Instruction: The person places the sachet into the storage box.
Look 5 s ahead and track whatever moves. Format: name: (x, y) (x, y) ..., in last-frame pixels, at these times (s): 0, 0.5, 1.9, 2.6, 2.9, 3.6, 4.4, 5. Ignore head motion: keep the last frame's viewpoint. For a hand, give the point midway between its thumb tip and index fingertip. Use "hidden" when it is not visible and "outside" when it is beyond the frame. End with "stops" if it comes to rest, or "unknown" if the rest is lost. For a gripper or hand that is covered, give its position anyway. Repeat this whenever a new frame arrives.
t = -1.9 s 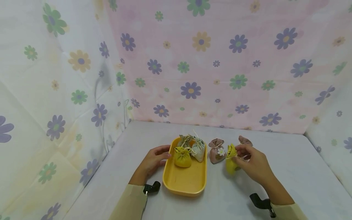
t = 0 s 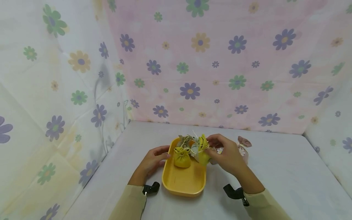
yellow sachet: (203, 153) (197, 155) (195, 167) stops
right hand: (202, 145) (196, 147) (193, 158) (201, 154) (210, 147) (216, 144) stops

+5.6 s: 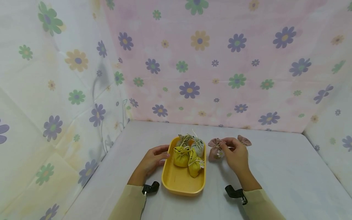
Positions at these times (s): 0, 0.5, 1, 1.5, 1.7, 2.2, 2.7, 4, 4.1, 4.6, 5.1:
pink sachet with white flower: (216, 152) (217, 149) (216, 148) (214, 148) (211, 150) (205, 156) (193, 164) (177, 178) (177, 178) (178, 177) (178, 174)
right hand: (218, 142) (219, 139) (219, 138) (216, 138) (215, 139) (207, 144) (194, 153) (178, 172) (178, 172) (180, 170) (195, 157)

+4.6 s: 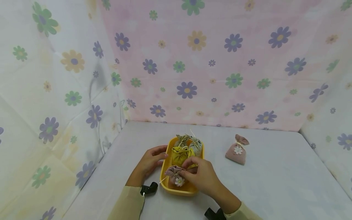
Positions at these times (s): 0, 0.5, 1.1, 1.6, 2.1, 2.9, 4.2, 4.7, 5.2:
pink sachet with white flower: (237, 152) (237, 152) (237, 152) (237, 152) (237, 152) (237, 150) (231, 147) (231, 146) (225, 146)
right hand: (178, 170) (193, 157) (212, 145) (232, 139) (242, 137) (240, 139) (236, 139) (234, 136) (230, 135)

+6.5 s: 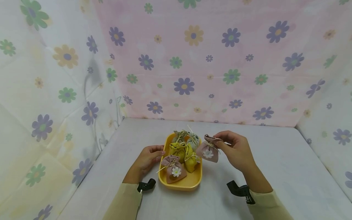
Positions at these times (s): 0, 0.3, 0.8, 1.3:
pink sachet with white flower: (208, 150) (203, 155) (195, 162) (189, 169)
right hand: (211, 139) (205, 143) (196, 150) (189, 158)

